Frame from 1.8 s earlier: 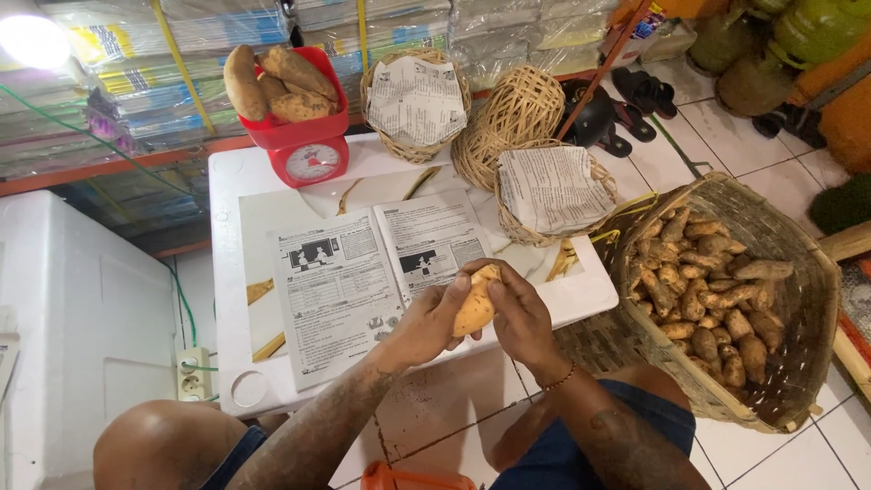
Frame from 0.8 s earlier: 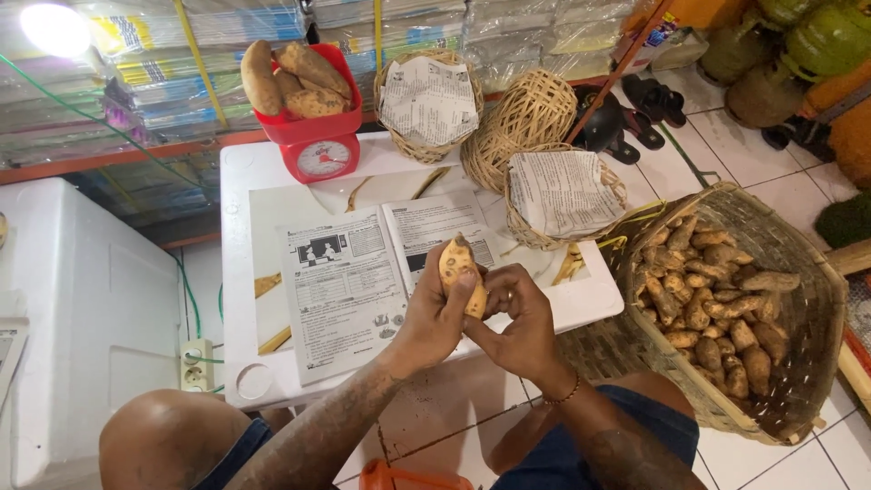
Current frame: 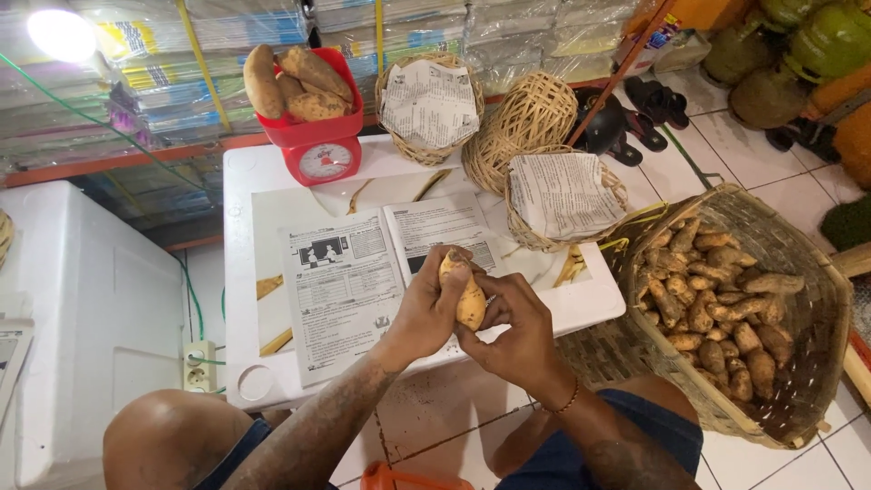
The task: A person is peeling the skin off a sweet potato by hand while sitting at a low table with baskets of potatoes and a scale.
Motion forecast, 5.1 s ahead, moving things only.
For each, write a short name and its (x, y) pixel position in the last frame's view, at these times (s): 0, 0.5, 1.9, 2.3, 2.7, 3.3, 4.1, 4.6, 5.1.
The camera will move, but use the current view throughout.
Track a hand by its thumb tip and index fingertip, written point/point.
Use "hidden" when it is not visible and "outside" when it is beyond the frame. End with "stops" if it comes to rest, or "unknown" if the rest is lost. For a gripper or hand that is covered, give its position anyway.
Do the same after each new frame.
pale orange sweet potato: (464, 291) (462, 286) (467, 287) (470, 288) (470, 296) (471, 294) (478, 301) (478, 309) (485, 321)
left hand: (462, 271)/(473, 257) (448, 258)/(471, 241) (465, 269)/(479, 253) (454, 260)/(481, 248) (469, 277)/(483, 269) (462, 275)/(481, 267) (463, 277)/(493, 273) (457, 274)/(493, 275) (467, 275)/(496, 277)
right hand: (461, 324)/(477, 277) (465, 320)/(453, 285) (455, 319)/(463, 284) (454, 325)/(474, 282) (447, 322)/(462, 294) (453, 320)/(468, 287) (457, 315)/(470, 288) (454, 335)/(464, 309) (466, 360)/(461, 337)

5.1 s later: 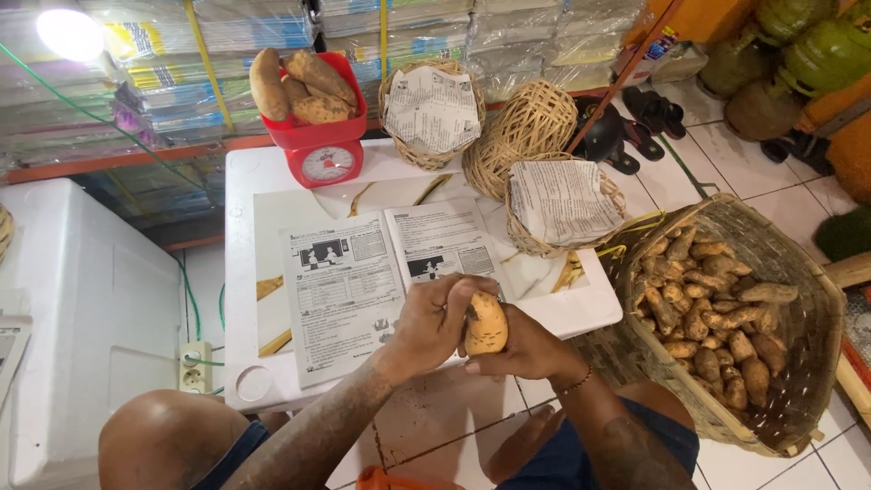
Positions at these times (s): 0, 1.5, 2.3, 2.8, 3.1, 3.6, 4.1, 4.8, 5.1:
pale orange sweet potato: (485, 324) (472, 304) (491, 314) (477, 299) (469, 302) (483, 299) (471, 312) (492, 310) (491, 307)
left hand: (469, 277)/(496, 280) (454, 261)/(475, 280) (477, 283)/(497, 270) (470, 277)/(485, 245) (461, 265)/(480, 260) (466, 269)/(484, 262) (452, 260)/(480, 281) (503, 316)/(493, 279) (476, 294)/(493, 274)
right hand: (465, 362)/(460, 339) (466, 314)/(458, 277) (503, 284)/(468, 317) (496, 306)/(466, 292) (496, 302)/(457, 304) (519, 291)/(464, 325) (506, 287)/(451, 291) (510, 283)/(484, 338) (515, 279)/(471, 334)

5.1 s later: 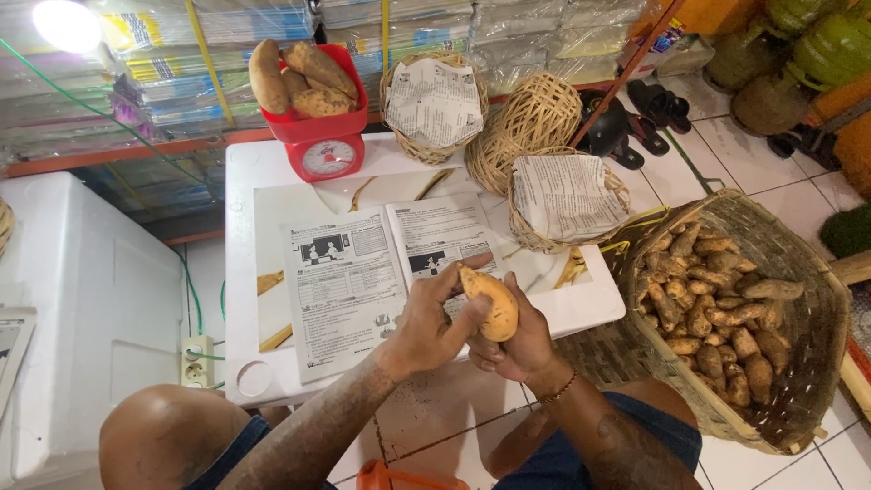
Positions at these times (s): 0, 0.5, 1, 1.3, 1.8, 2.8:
pale orange sweet potato: (491, 304) (493, 302) (477, 302) (469, 299) (466, 297) (507, 300)
left hand: (477, 290)/(494, 270) (487, 298)/(497, 289) (499, 301)/(487, 284) (471, 272)/(468, 287) (485, 283)/(475, 269) (504, 342)/(510, 309)
right hand: (516, 275)/(471, 330) (522, 272)/(475, 320) (508, 276)/(459, 309) (481, 305)/(461, 281) (497, 284)/(492, 318) (529, 294)/(511, 260)

